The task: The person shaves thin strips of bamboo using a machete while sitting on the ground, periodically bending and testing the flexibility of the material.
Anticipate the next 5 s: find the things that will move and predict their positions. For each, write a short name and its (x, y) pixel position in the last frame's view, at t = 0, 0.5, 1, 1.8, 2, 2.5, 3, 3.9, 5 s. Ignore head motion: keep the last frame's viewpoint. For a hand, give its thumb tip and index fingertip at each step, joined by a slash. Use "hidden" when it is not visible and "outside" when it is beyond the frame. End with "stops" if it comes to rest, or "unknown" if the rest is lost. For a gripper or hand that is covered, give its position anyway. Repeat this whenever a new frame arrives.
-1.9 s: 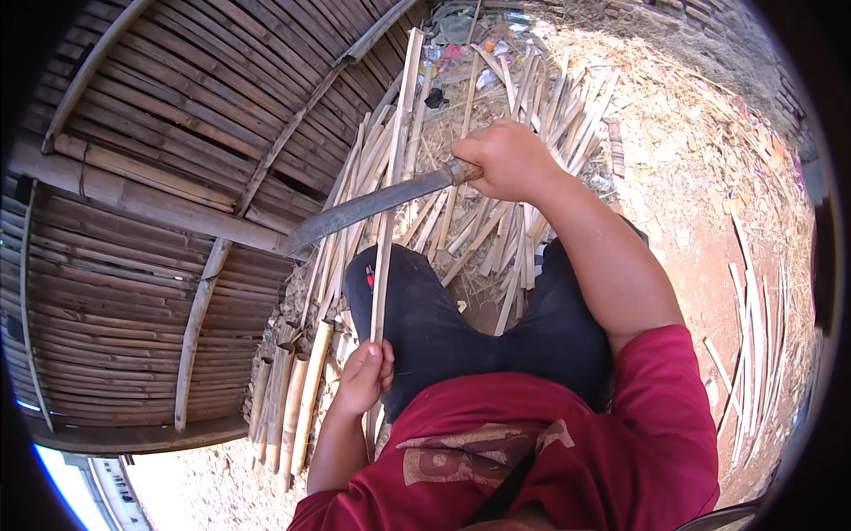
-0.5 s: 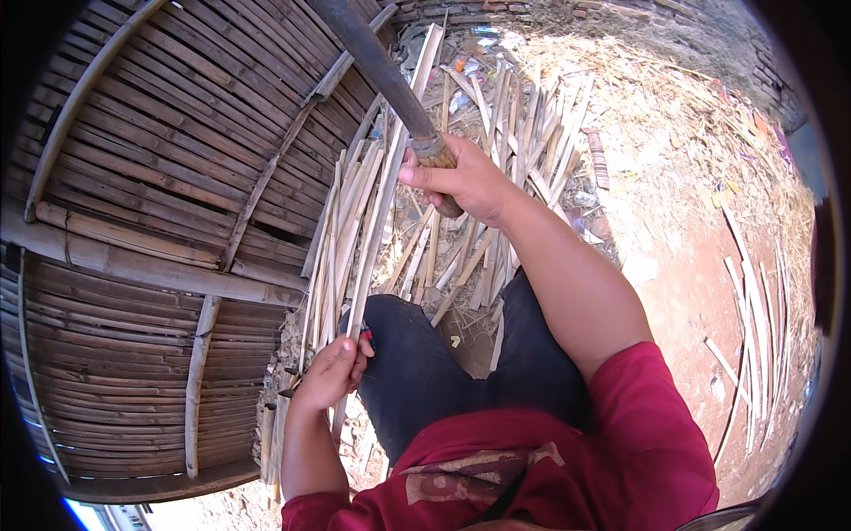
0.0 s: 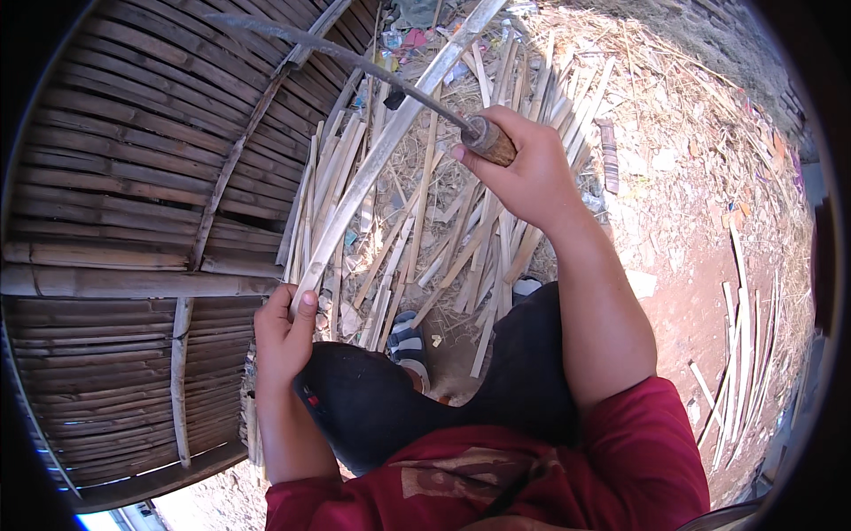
machete with wooden handle: (379, 73) (340, 162) (369, 68) (327, 331) (332, 355) (326, 306) (329, 301) (335, 311) (324, 300)
thin pale bamboo strip: (372, 162) (351, 166) (302, 203) (334, 297) (361, 329) (354, 316) (351, 305) (347, 309) (338, 302)
left hand: (312, 290)/(310, 303) (301, 265)/(284, 272) (279, 280)/(261, 285) (315, 431)/(311, 430) (338, 450)/(336, 452) (339, 442)/(339, 449) (341, 441)/(339, 446) (337, 444)/(337, 451) (341, 447)/(342, 455)
right hand: (459, 157)/(472, 133) (448, 185)/(457, 168) (440, 158)/(449, 140) (400, 306)/(392, 296) (396, 323)/(389, 313) (401, 294)/(391, 281) (407, 282)/(400, 271) (414, 286)/(403, 274) (400, 290)/(392, 274)

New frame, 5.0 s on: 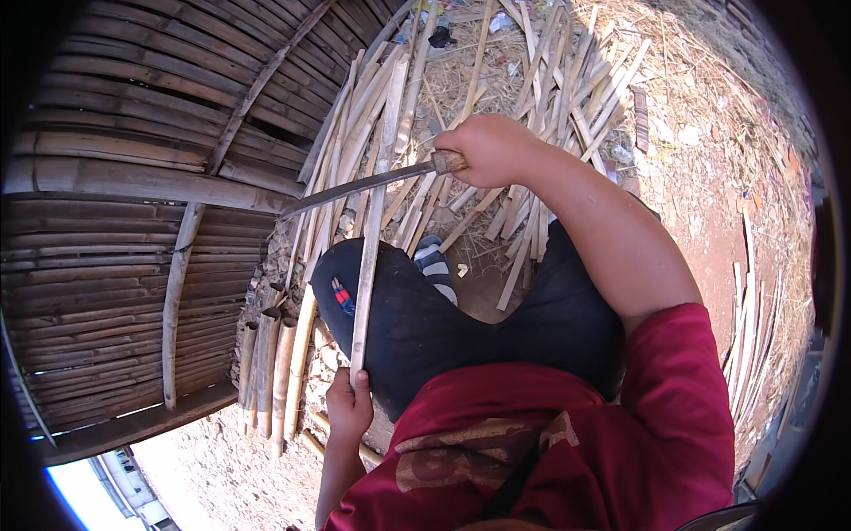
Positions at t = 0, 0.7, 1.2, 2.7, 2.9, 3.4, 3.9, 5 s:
machete with wooden handle: (376, 181) (378, 178) (406, 104) (378, 172) (392, 232) (394, 133) (397, 138) (405, 90)
thin pale bamboo strip: (378, 202) (388, 218) (384, 213) (384, 209) (399, 215) (391, 214) (395, 207) (377, 215)
left hand: (362, 370)/(360, 384) (359, 368)/(366, 382) (348, 367)/(356, 390) (366, 369)/(361, 384) (365, 370)/(360, 385) (365, 366)/(360, 380) (367, 367)/(359, 379) (363, 416)/(346, 415)
right hand: (462, 176)/(455, 158) (467, 178)/(462, 167) (484, 139)/(479, 128) (472, 170)/(468, 157) (473, 184)/(464, 172) (486, 146)/(481, 134) (494, 139)/(488, 130) (496, 114)/(492, 89)

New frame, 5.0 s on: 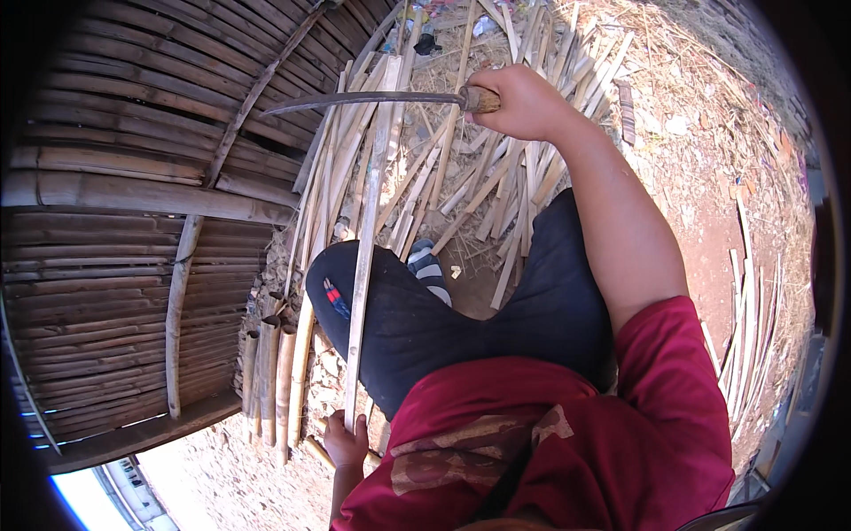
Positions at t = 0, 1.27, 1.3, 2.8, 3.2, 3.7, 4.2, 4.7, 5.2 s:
machete with wooden handle: (386, 97) (389, 139) (387, 140) (404, 75) (441, 47) (423, 67) (417, 62) outside (657, 17)
thin pale bamboo strip: (370, 219) (395, 191) (394, 191) (400, 169) (394, 177) (366, 178) (377, 180) (398, 107) hidden
left hand: (361, 417)/(344, 416) (361, 364)/(355, 382) (361, 365)/(355, 383) (357, 363)/(351, 376) (346, 367)/(349, 385) (339, 364)/(351, 386) (347, 370)/(354, 391) (372, 284)/(375, 308) (493, 101)/(453, 97)
right hand: (473, 115)/(469, 90) (469, 161)/(468, 146) (468, 160)/(467, 145) (488, 115)/(489, 99) (501, 101)/(501, 81) (490, 109)/(485, 93) (485, 107)/(484, 80) (575, 23)/(587, 37) (620, 37)/(627, 49)

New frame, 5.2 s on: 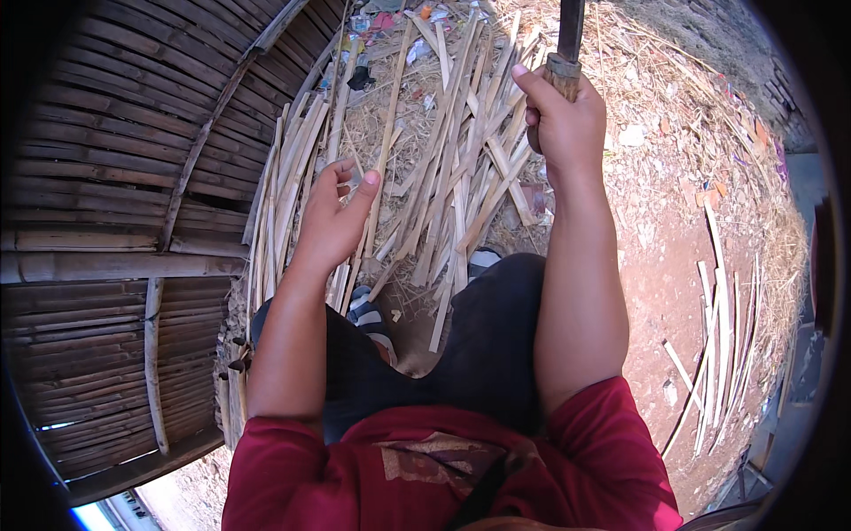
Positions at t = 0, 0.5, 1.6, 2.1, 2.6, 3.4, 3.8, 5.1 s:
machete with wooden handle: (570, 29) (582, 26) (537, 66) (566, 64) (592, 85) (308, 81) (296, 285) (313, 244)
long tan bamboo strip: hidden hidden (270, 213) (270, 213) (278, 210) (234, 216) (296, 238) (308, 261)
left hand: (373, 176)/(347, 167) (272, 188)/(275, 197) (316, 325)/(306, 325) (276, 294)/(261, 293) (284, 296)/(276, 298) (244, 364)/(242, 374) (270, 396)/(259, 405) (274, 398)/(274, 402)
right hand: (516, 69)/(531, 81) (532, 79)/(543, 91) (523, 70)/(528, 78) (560, 84)/(564, 91) (584, 103)/(583, 109) (370, 170)/(389, 156) (392, 265)/(385, 252) (405, 244)/(397, 229)

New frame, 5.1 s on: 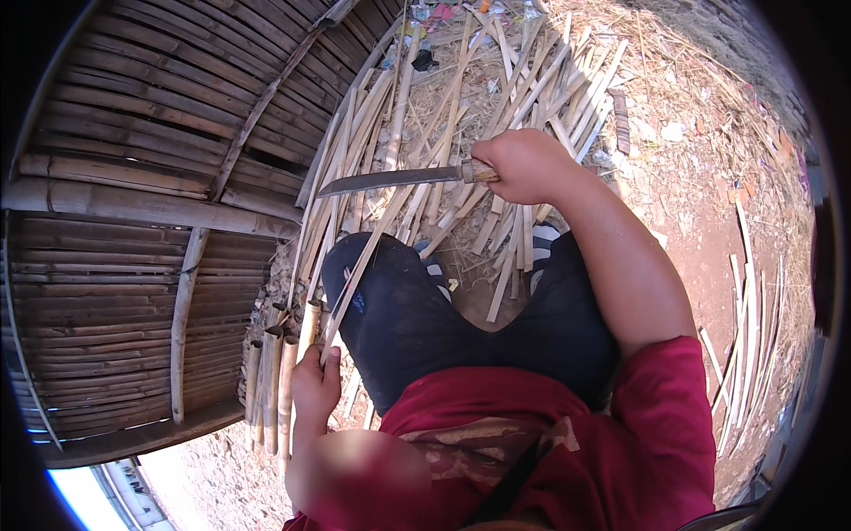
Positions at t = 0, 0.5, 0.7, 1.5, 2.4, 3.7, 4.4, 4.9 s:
machete with wooden handle: (410, 177) (408, 130) (396, 229) (414, 166) (441, 188) (391, 227) (391, 186) (388, 188)
long tan bamboo strip: (399, 196) (397, 174) (390, 186) (380, 187) (357, 163) (394, 168) (382, 157) (379, 175)
left hand: (334, 348)/(330, 355) (336, 344)/(337, 361) (336, 346)/(337, 366) (341, 345)/(341, 364) (347, 348)/(353, 365) (343, 356)/(345, 372) (337, 350)/(345, 375) (338, 356)/(352, 381)
right hand: (501, 183)/(494, 169) (499, 155)/(491, 140) (487, 202)/(479, 188) (515, 162)/(503, 152) (541, 163)/(536, 162) (481, 206)/(472, 193) (471, 193)/(474, 182) (479, 190)/(469, 181)

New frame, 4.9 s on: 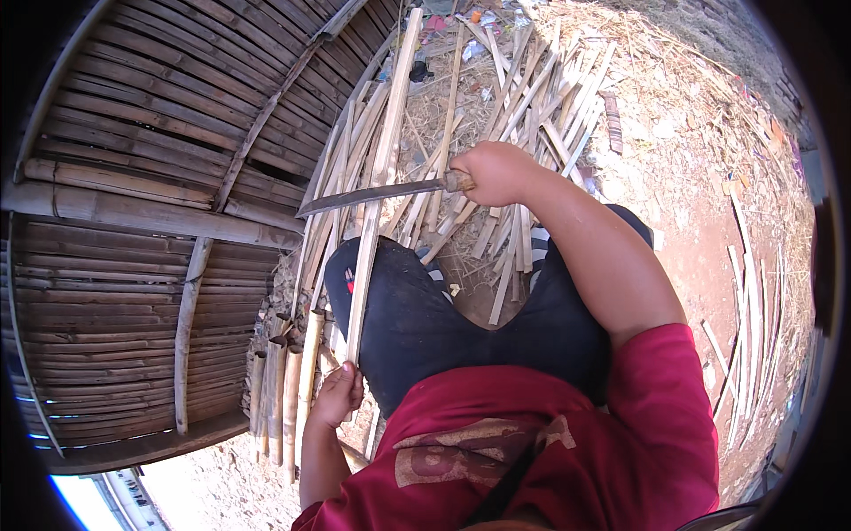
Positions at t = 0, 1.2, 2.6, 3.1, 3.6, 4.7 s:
machete with wooden handle: (388, 191) (455, 82) (397, 209) (398, 188) (399, 159) (395, 190)
long tan bamboo strip: (379, 179) (415, 183) (396, 182) (405, 175) (413, 180) (421, 181)
left hand: (343, 358)/(357, 383) (356, 355)/(342, 365) (358, 359)/(356, 376) (358, 358)/(356, 370) (359, 358)/(355, 368) (359, 356)/(353, 363)
right hand: (475, 190)/(466, 182) (510, 126)/(510, 112) (474, 208)/(473, 186) (479, 197)/(472, 174) (480, 185)/(479, 162) (474, 203)/(475, 181)

